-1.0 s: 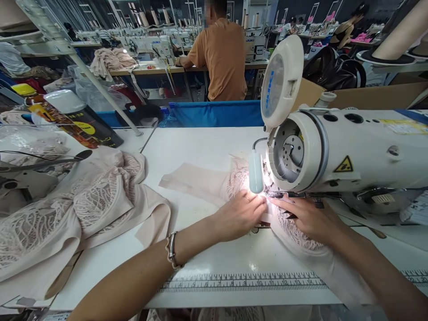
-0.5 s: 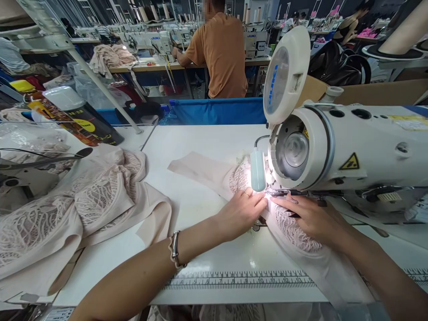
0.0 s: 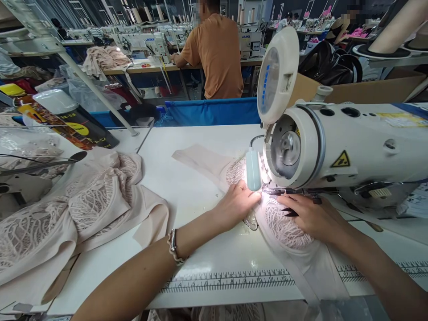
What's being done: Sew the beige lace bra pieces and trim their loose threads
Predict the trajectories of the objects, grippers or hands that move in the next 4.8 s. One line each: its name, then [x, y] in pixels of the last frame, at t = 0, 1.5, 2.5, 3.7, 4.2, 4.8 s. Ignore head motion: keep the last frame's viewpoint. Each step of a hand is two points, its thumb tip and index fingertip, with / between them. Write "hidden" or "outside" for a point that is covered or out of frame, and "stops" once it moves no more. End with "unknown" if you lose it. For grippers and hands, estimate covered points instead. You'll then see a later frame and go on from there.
beige lace bra: [262, 200] [263, 201] [251, 190] [244, 184] [243, 182] [239, 177]
red and black thread snips: [292, 212] [287, 211] [290, 221] hidden hidden hidden
left hand: [249, 196]/[255, 201] [253, 203]/[262, 195] [266, 214]/[266, 213] [252, 202]/[258, 206] [254, 204]/[254, 209] [259, 205]/[256, 205]
right hand: [296, 212]/[274, 202] [295, 210]/[268, 198] [296, 211]/[274, 212] [290, 207]/[266, 204] stops

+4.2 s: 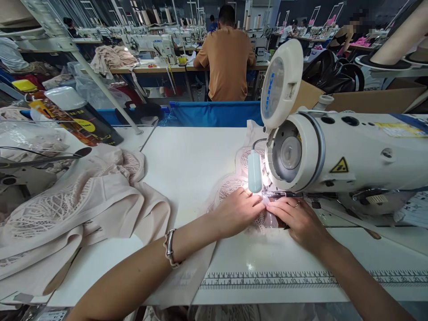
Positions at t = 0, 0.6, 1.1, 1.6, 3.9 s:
beige lace bra: [243, 184] [240, 179] [239, 176] [236, 170] [234, 158]
beige lace bra: [67, 212] [67, 212] [67, 212] [67, 212] outside
left hand: [254, 206]/[254, 211] [259, 207]/[256, 208] [256, 214]/[267, 208] [248, 200]/[262, 200] [159, 257]/[171, 234]
right hand: [289, 211]/[265, 208] [287, 210]/[265, 205] [288, 210]/[271, 213] [296, 211]/[271, 208] outside

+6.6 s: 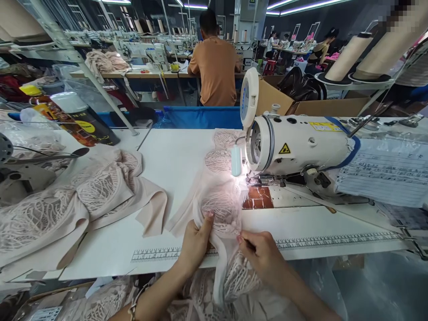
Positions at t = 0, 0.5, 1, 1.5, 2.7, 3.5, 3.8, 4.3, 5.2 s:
beige lace bra: [229, 234] [239, 226] [264, 226] [265, 227] [263, 227] [266, 228] [261, 228] [261, 232] [262, 232]
red and black thread snips: [249, 244] [255, 238] [264, 197] [267, 192] hidden hidden [260, 195] [251, 201] [252, 199]
left hand: [216, 211]/[207, 236] [194, 181]/[192, 164] [256, 222]/[262, 211] [252, 214]/[249, 196] [251, 213]/[250, 199] [252, 212]/[251, 196] [252, 210]/[251, 193] [252, 213]/[249, 198] [252, 211]/[248, 188]
right hand: [236, 241]/[248, 254] [248, 235]/[251, 248] [263, 192]/[260, 193] [261, 189]/[262, 191] [255, 186]/[259, 193] [264, 188]/[268, 195] [255, 191]/[260, 198] [256, 196]/[248, 188] [261, 197]/[247, 187]

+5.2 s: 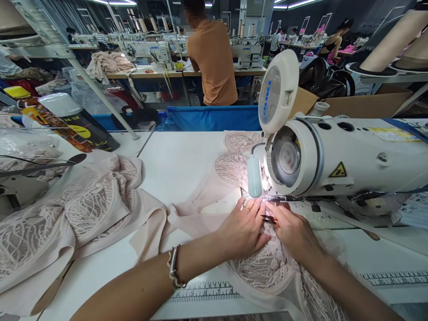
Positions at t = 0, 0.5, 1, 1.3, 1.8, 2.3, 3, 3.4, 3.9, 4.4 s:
beige lace bra: [286, 266] [286, 264] [271, 247] [268, 246] [272, 241] [273, 238] [272, 231] [274, 228] [274, 228] [275, 225]
red and black thread snips: [270, 219] [278, 223] [270, 212] [283, 231] [292, 234] [282, 226] [283, 221] [287, 221] [288, 228] [287, 218]
left hand: [272, 236]/[265, 205] [263, 238]/[269, 226] [255, 216]/[257, 222] [262, 231]/[258, 223] [269, 236]/[264, 228] [274, 240]/[261, 228] [272, 238]/[261, 216] [269, 232]/[263, 213] [271, 234]/[262, 217] [272, 231]/[263, 213]
right hand: [282, 217]/[264, 203] [284, 219]/[267, 208] [276, 208]/[267, 210] [278, 229]/[280, 230] [296, 230]/[276, 214] [290, 224]/[266, 204] [287, 218]/[266, 207] [287, 214]/[269, 206] [302, 226]/[269, 211] [295, 215]/[277, 205]

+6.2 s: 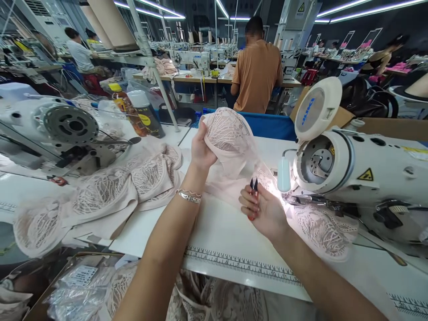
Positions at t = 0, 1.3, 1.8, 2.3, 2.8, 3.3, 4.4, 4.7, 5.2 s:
beige lace bra: [229, 147] [265, 299] outside outside outside outside outside outside outside
red and black thread snips: [254, 194] [304, 302] outside outside outside hidden outside outside outside
right hand: [254, 179]/[255, 195] [289, 289]/[304, 319] outside outside outside outside outside outside outside

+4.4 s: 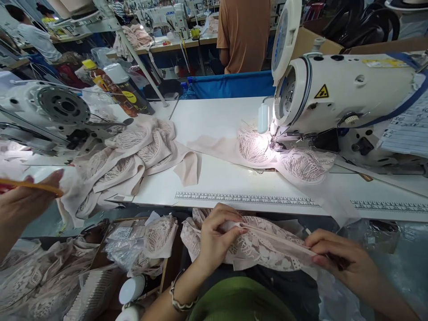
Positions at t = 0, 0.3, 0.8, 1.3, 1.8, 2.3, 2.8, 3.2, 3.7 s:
beige lace bra: [267, 245] [269, 241] [271, 241] [277, 260] [282, 250] [284, 253] [284, 250] [283, 248] [282, 248]
red and black thread snips: [336, 259] [334, 255] [338, 241] [308, 254] [323, 242] [327, 240] [336, 236] [321, 243] [315, 242]
left hand: [249, 228]/[244, 223] [243, 222]/[240, 221] [247, 229]/[243, 227] [289, 255]/[281, 259] [284, 241]/[275, 251] [291, 240]/[273, 242] [298, 234]/[289, 241] [299, 233]/[290, 235] [295, 230]/[285, 234]
right hand: [311, 253]/[312, 263] [309, 238]/[316, 251] [314, 232]/[314, 240] [284, 247]/[289, 253] [299, 236]/[301, 245] [303, 231]/[314, 243] [311, 224]/[312, 242] [296, 231]/[300, 238] [291, 228]/[295, 242]

